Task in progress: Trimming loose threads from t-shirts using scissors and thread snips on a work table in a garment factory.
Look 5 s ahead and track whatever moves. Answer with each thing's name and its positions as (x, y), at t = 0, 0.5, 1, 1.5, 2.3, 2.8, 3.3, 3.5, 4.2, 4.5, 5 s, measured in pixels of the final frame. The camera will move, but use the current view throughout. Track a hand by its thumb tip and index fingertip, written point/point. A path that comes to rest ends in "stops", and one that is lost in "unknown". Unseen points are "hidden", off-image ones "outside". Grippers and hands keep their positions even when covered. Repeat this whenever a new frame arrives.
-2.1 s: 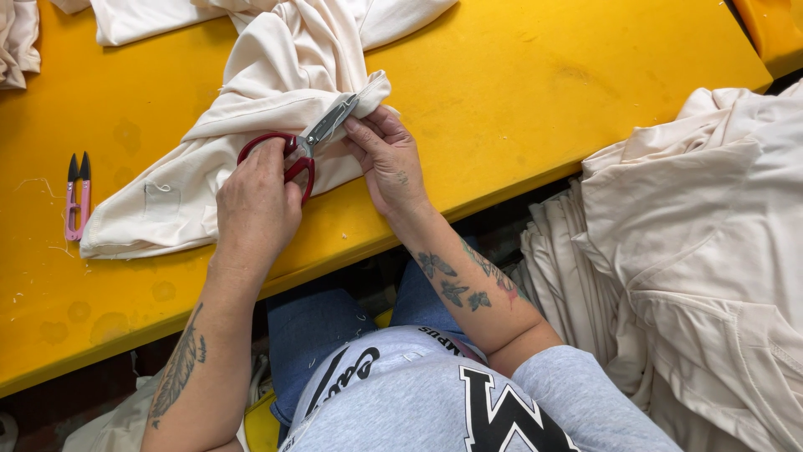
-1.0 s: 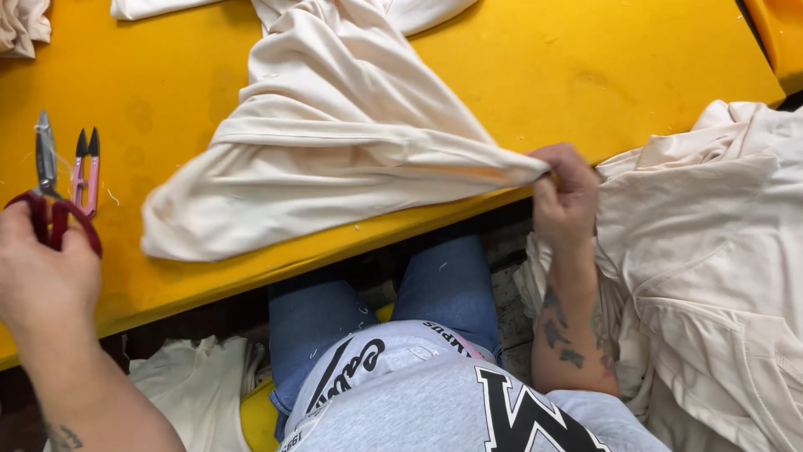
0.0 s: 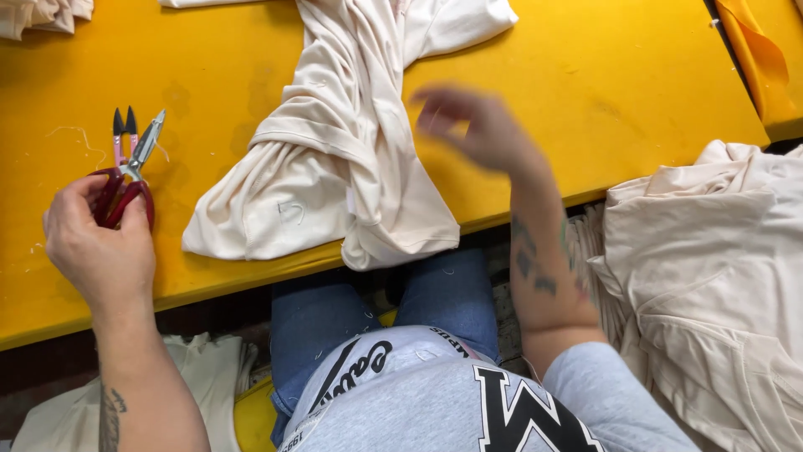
red-handled scissors: (130, 171) (110, 156) (211, 31) outside outside outside outside outside outside outside (209, 69)
cream t-shirt with pink logo: (345, 132) (344, 108) (326, 99) (332, 92) (332, 86) (331, 97) (333, 88) (332, 92) (336, 92) (327, 105) (335, 106)
left hand: (130, 190)/(103, 182) (128, 182)/(95, 165) (215, 79)/(207, 63) (264, 1)/outside (259, 31)/(260, 0) outside outside outside (274, 0)/(274, 13) (189, 119)/(222, 143) (189, 100)/(164, 112)
right hand: (425, 128)/(414, 100) outside (347, 54)/(356, 45) (338, 52)/(370, 7) outside (344, 28)/(345, 41) outside outside/(346, 5) (355, 3)/(346, 23) (359, 8)/(347, 12) (348, 20)/(351, 18)

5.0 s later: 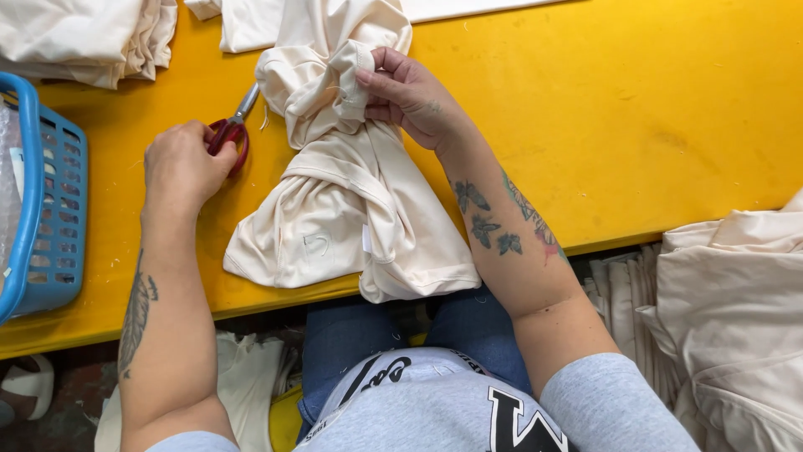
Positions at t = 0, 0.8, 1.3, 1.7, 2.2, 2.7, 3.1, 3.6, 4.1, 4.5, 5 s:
red-handled scissors: (236, 124) (303, 132) (307, 130) (303, 128) (305, 133) (248, 108) (216, 140) (197, 167) stops
left hand: (231, 142)/(211, 152) (268, 171)/(269, 145) (277, 167)/(274, 142) (273, 169)/(270, 142) (272, 174)/(271, 149) (237, 146)/(228, 122) (213, 149)/(192, 130) (318, 105)/(312, 104) (312, 98)/(304, 99) (311, 98)/(304, 98) (269, 124)/(266, 115)
right hand: (359, 75)/(364, 71) (363, 64)/(370, 68) (362, 66)/(372, 68) (361, 65)/(371, 67) (359, 66)/(365, 68) (383, 43)/(384, 45) (397, 57)/(367, 42) (343, 128)/(323, 95) (326, 109)/(329, 106) (342, 76)/(351, 82) (330, 104)/(330, 84)

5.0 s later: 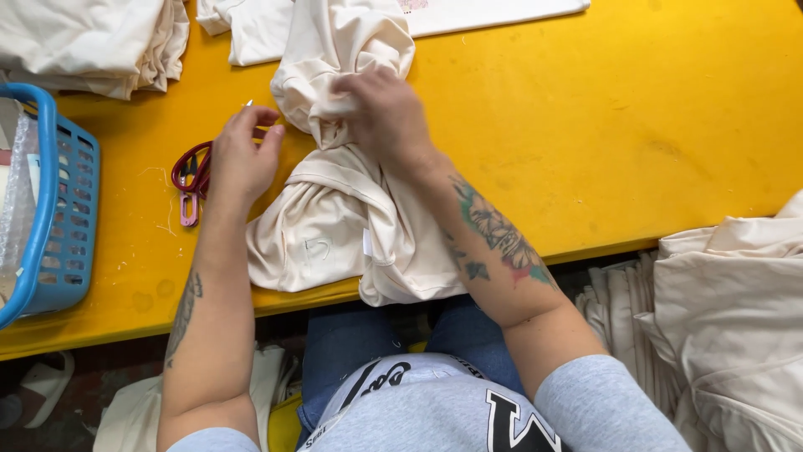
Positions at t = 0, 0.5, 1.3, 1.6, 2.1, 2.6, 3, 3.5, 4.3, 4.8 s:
red-handled scissors: (201, 161) (201, 161) (201, 161) (201, 161) (201, 161) (201, 161) (201, 161) (201, 161) (293, 138) (321, 129)
cream t-shirt with pink logo: (351, 161) (385, 145) (390, 131) (391, 166) (386, 153) (392, 149) (394, 148) (389, 148) (389, 153) (396, 155)
left hand: (277, 128)/(275, 119) (302, 93)/(300, 84) (295, 92)/(284, 87) (308, 82)/(321, 47) (328, 98)/(332, 96) (275, 82)/(271, 51) (309, 83)/(314, 70) (298, 97)/(298, 79) (280, 176)/(271, 145) (291, 170)/(289, 139)
right hand: (335, 108)/(336, 88) (369, 93)/(411, 5) outside (311, 131)/(335, 85) (380, 70)/(358, 71) (392, 60)/(375, 61) (391, 66)/(393, 29) (369, 84)/(383, 44) (365, 90)/(380, 42) (360, 91)/(374, 42)

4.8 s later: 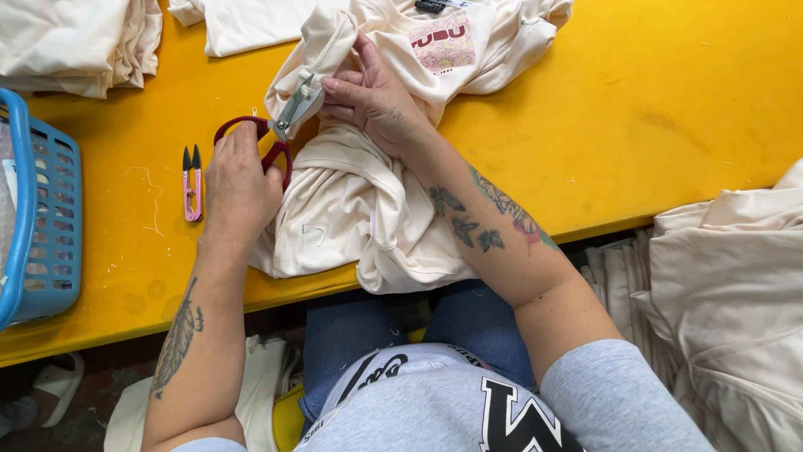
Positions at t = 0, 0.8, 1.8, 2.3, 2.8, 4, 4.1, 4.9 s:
red-handled scissors: (279, 128) (271, 123) (272, 125) (226, 127) (192, 149) stops
cream t-shirt with pink logo: (370, 148) (368, 146) (370, 148) (371, 148) (367, 156) (321, 411) (368, 363) (396, 260)
left hand: (263, 170)/(258, 138) (255, 166)/(243, 124) (257, 166)/(246, 128) (224, 155)/(209, 134) (283, 131)/(259, 99) unknown
right hand: (325, 83)/(340, 30) (320, 87)/(338, 27) (328, 79)/(353, 26) (339, 72)/(359, 29) (333, 104)/(316, 74) (492, 318)/(474, 264) (545, 273)/(543, 225) (491, 132)/(507, 131)

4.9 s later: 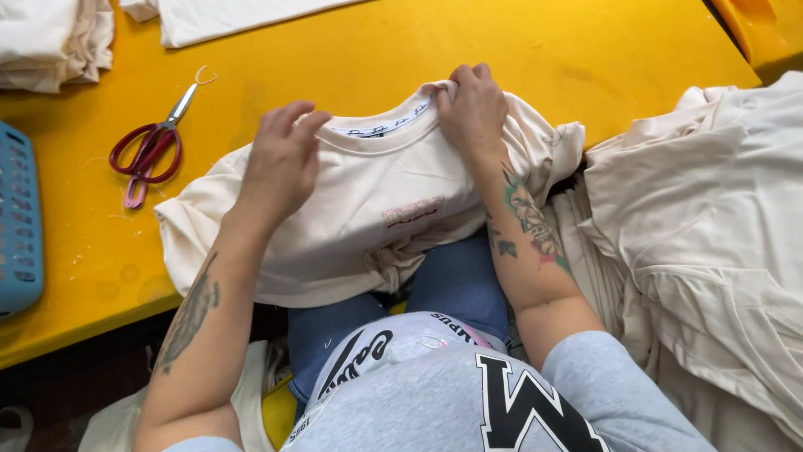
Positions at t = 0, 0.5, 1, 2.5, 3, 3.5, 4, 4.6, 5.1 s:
pink thread snips: (139, 178) (139, 178) (139, 178) (90, 169) (414, 146) (402, 116) (425, 147) (429, 149) (423, 148)
cream t-shirt with pink logo: (370, 207) (379, 190) (367, 191) (357, 192) (377, 202) (389, 194) stops
left hand: (313, 142)/(326, 117) (326, 166)/(325, 167) (340, 149)/(339, 146) (87, 180)/(97, 179) (415, 145)/(422, 137) (424, 128)/(416, 109) (426, 154)/(433, 131) (427, 154)/(436, 135) (420, 153)/(426, 134)
right hand: (439, 85)/(452, 85) (474, 90)/(480, 96) (438, 114)/(436, 112) (430, 143)/(432, 132) (437, 146)/(438, 136) (436, 144)/(441, 138) stops

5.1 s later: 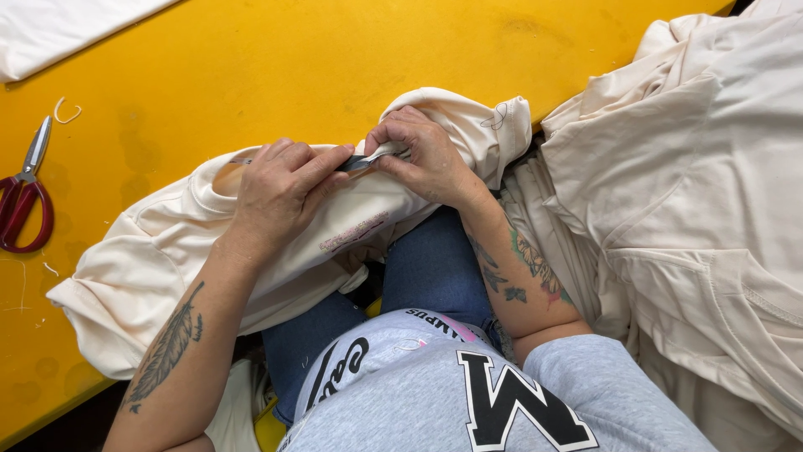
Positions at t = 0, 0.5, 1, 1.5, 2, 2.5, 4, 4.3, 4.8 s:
pink thread snips: (348, 166) (353, 166) (334, 161) (325, 152) (326, 119) (348, 157) (350, 149) (320, 152) (338, 167)
left hand: (345, 173)/(348, 147) (350, 173)/(358, 149) (351, 170)/(342, 148) (331, 157)/(338, 136) (347, 131)/(347, 130) (342, 161)/(357, 135) (341, 156)/(354, 135) (322, 162)/(330, 133) (334, 175)/(344, 151)
right hand: (365, 159)/(370, 155) (363, 161)/(370, 156) (359, 159)/(363, 143) (369, 143)/(372, 133) (373, 152)/(375, 143) (372, 160)/(371, 149) (368, 163)/(368, 154) (372, 156)/(364, 148) (375, 152)/(364, 147)

